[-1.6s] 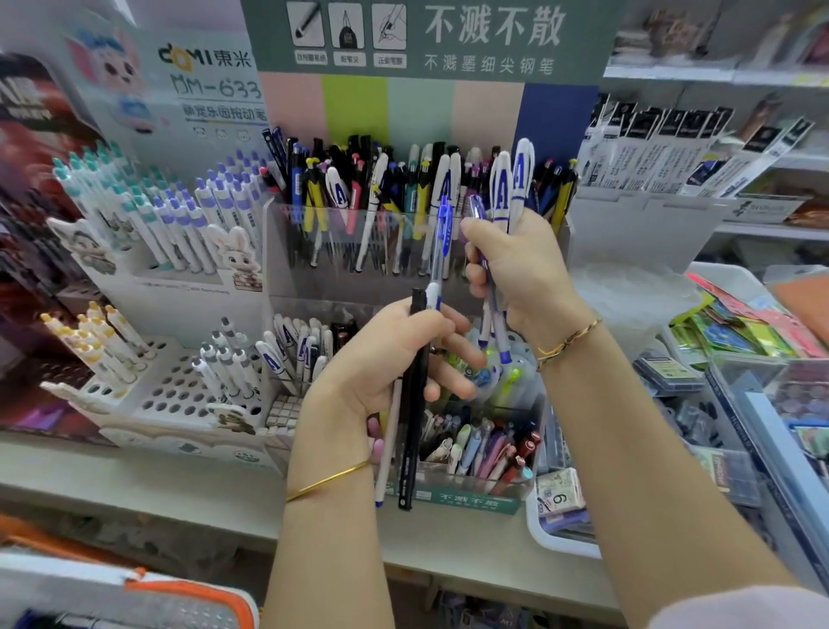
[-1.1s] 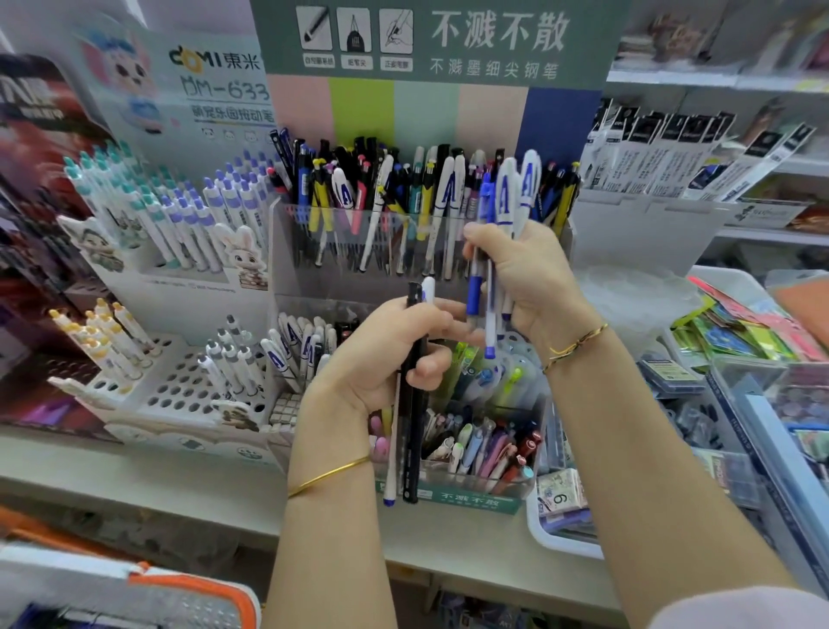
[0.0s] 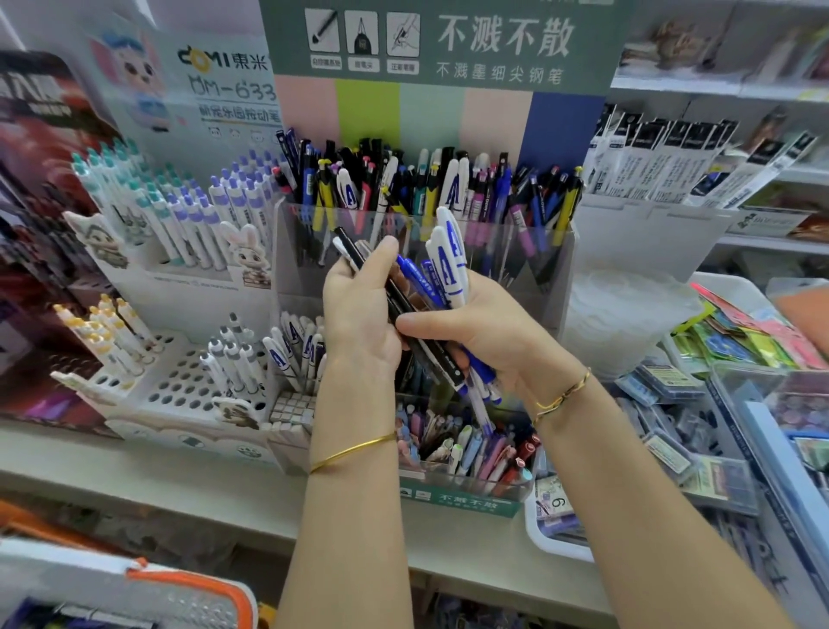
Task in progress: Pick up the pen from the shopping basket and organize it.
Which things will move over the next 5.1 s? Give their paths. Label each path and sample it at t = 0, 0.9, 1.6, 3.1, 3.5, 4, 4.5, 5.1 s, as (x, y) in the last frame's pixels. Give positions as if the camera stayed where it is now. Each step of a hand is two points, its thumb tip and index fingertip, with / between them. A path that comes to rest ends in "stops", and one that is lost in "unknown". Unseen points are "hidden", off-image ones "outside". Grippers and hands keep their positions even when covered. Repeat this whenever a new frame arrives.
bunch of white, blue and black pens: (453, 292) (452, 279) (461, 251) (504, 222) (462, 254) (452, 271) (489, 261) (485, 241)
left hand: (391, 242)/(388, 257) (396, 251)/(420, 259) (416, 282)/(431, 279) (380, 296)/(392, 290) (406, 253)/(443, 249) (406, 241)/(438, 243) (500, 215)/(495, 242) (509, 222)/(496, 223)
right hand: (397, 321)/(414, 310) (409, 280)/(417, 294) (408, 257)/(427, 268) (436, 215)/(445, 214) (413, 252)/(417, 253) (417, 230)/(430, 266) (500, 192)/(482, 258) (590, 186)/(571, 180)

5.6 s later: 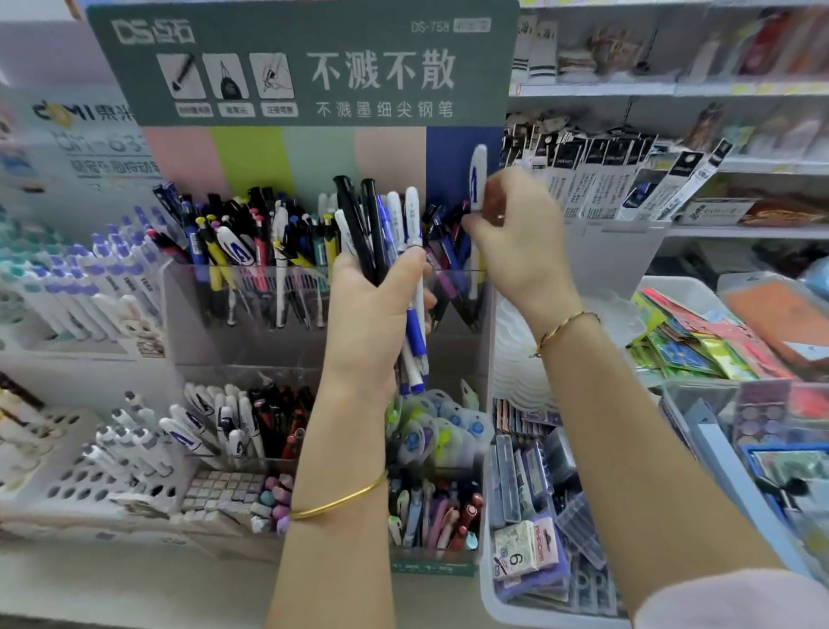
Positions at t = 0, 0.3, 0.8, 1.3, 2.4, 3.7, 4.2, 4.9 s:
bunch of white, blue and black pens: (387, 272) (399, 270) (408, 273) (381, 269) (403, 272) (374, 267) (378, 269) (421, 272)
white pen with blue clip: (477, 220) (459, 245) (459, 245) (459, 245) (459, 245) hidden hidden hidden
white pen with blue clip: hidden hidden (441, 265) (509, 184) (469, 247) hidden hidden hidden
black pen: hidden hidden hidden hidden hidden (469, 188) (443, 238) hidden
left hand: (414, 247)/(406, 237) (424, 250)/(413, 238) (445, 254)/(419, 229) (402, 255)/(387, 242) (433, 257)/(422, 234) (395, 247)/(377, 233) (398, 249)/(380, 232) (447, 256)/(439, 236)
right hand: (469, 213)/(477, 199) (479, 224)/(508, 212) (436, 237)/(435, 254) (525, 149)/(524, 160) (487, 206)/(485, 206) (488, 137)/(491, 148) (457, 211)/(449, 193) (477, 194)/(469, 224)

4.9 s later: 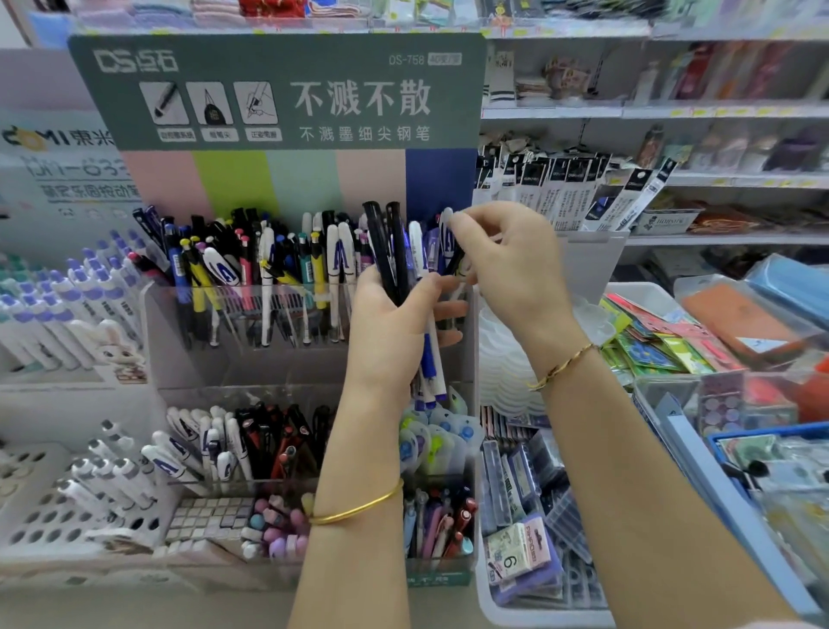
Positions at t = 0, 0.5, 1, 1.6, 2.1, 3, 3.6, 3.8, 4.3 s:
bunch of white, blue and black pens: (408, 285) (365, 291) (373, 287) (387, 281) (389, 273) (377, 274) stops
dark blue pen: (434, 279) (482, 239) (487, 222) (451, 244) hidden hidden hidden hidden hidden
white pen with blue clip: hidden hidden hidden (409, 296) (414, 289) (462, 210) (458, 232) (460, 230) (450, 260)
left hand: (433, 270)/(423, 250) (383, 275)/(376, 258) (397, 268)/(384, 244) (408, 260)/(402, 246) (412, 251)/(399, 234) (396, 260)/(389, 243) (403, 253)/(399, 240) stops
right hand: (457, 211)/(451, 239) (528, 169)/(524, 167) (530, 166)/(529, 158) (469, 193)/(467, 185) (475, 204)/(438, 180) (486, 145)/(492, 134) (461, 163)/(473, 159) (468, 161)/(476, 160) (450, 202)/(457, 205)

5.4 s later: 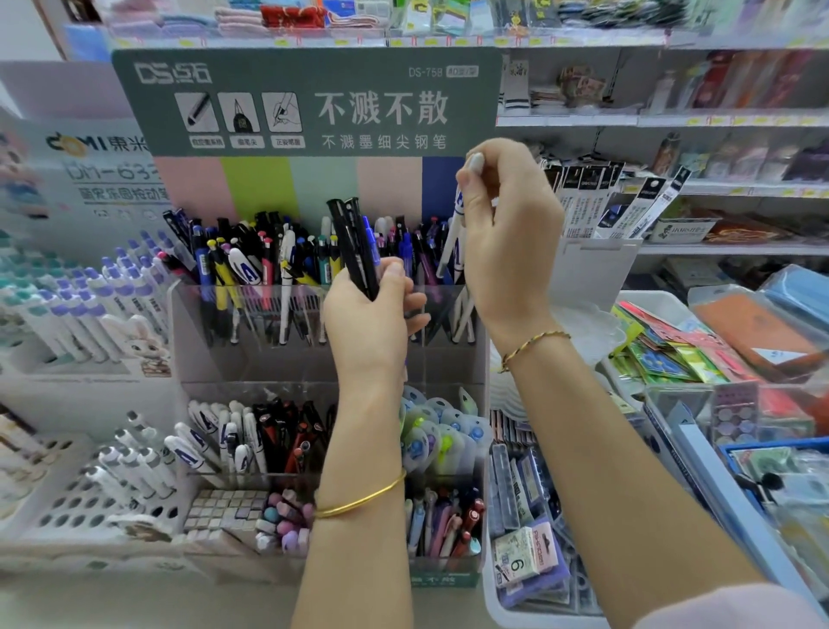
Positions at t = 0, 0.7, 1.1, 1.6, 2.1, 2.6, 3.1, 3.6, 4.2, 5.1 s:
bunch of white, blue and black pens: (367, 279) (373, 274) (389, 273) (410, 277) (380, 286) (388, 287) (420, 285) (394, 280) (399, 277) hidden
white pen with blue clip: (456, 223) (436, 250) (443, 263) hidden hidden hidden hidden hidden hidden hidden
clear blue pen: (380, 272) (385, 270) (406, 273) (459, 274) (456, 235) (438, 262) hidden hidden hidden hidden
white pen with blue clip: hidden hidden hidden (421, 337) (396, 351) (407, 352) (444, 298) (506, 214) (456, 269) hidden
black capped pen: hidden hidden hidden hidden hidden hidden (418, 285) (394, 280) (400, 277) (496, 211)
left hand: (389, 262)/(397, 261) (396, 256)/(398, 249) (415, 255)/(415, 251) (444, 261)/(448, 263) (405, 275)/(406, 279) (412, 283)/(413, 277) (449, 271)/(470, 273) (409, 263)/(429, 262) (425, 273)/(422, 266) (393, 273)/(415, 261)
right hand: (480, 167)/(475, 176) (441, 194)/(456, 184) (475, 215)/(459, 201) (473, 219)/(476, 215) (470, 192)/(480, 185) (437, 246)/(455, 232) (455, 220)/(452, 236) (537, 142)/(532, 163) (466, 212)/(465, 212) (518, 167)/(533, 170)

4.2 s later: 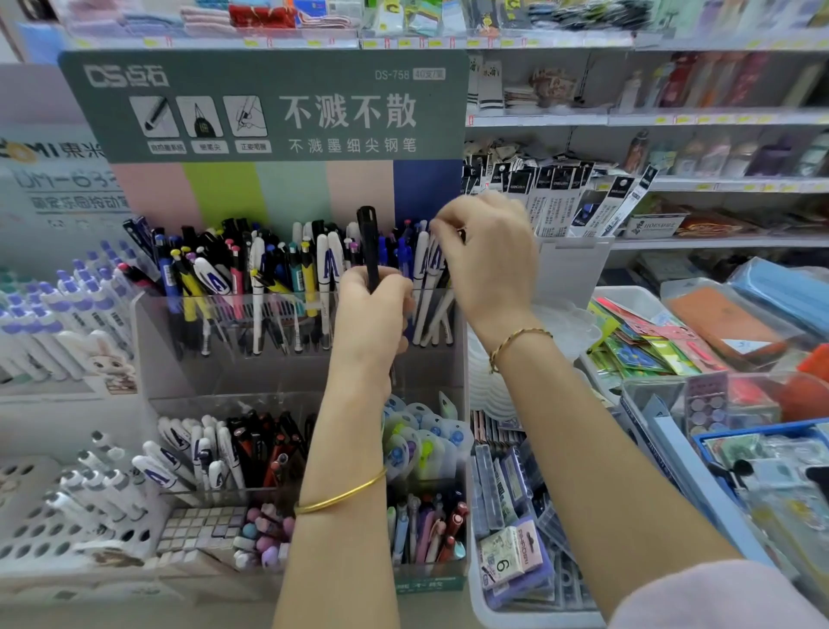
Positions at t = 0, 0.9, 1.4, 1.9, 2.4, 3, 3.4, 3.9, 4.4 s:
black capped pen: (374, 283) (467, 215) (419, 268) hidden hidden hidden hidden hidden hidden
black capped pen: hidden (354, 274) (360, 274) (401, 261) (439, 216) (422, 262) hidden hidden hidden
left hand: (399, 278)/(396, 271) (367, 279)/(388, 266) (360, 284)/(391, 273) (405, 281)/(422, 257) (361, 302)/(369, 261) (362, 301)/(370, 263) (355, 322)/(364, 283) outside outside
right hand: (438, 216)/(437, 215) (487, 170)/(502, 173) (424, 218)/(422, 218) (397, 237)/(400, 219) (454, 179)/(456, 165) (433, 231)/(417, 223) (449, 265)/(413, 241) outside outside

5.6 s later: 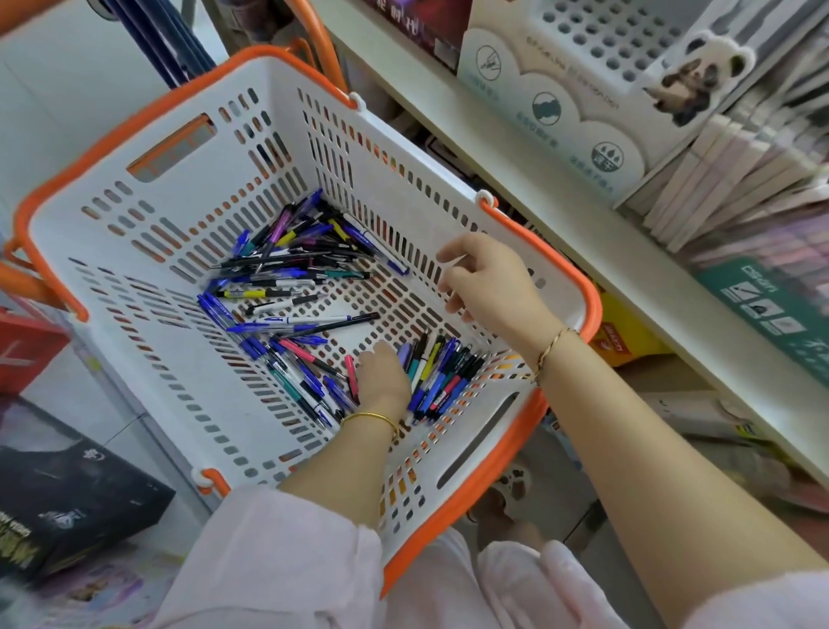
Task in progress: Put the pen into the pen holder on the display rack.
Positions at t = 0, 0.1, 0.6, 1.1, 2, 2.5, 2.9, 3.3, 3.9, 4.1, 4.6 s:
bunch of multicolored pens: (440, 377) (440, 377) (451, 377) (456, 376) (403, 337) (553, 161) outside outside outside outside outside
black pen: hidden hidden hidden hidden (391, 395) (531, 306) outside outside outside outside outside
left hand: (402, 356)/(385, 357) (422, 339)/(401, 349) (450, 388)/(430, 346) (459, 374)/(439, 361) (424, 340)/(421, 341) (569, 150)/(585, 168) outside outside outside outside outside
right hand: (455, 262)/(436, 250) (458, 264)/(439, 249) (471, 261)/(452, 243) (461, 260)/(445, 245) (465, 242)/(448, 226) (658, 106)/(628, 70) outside outside unknown

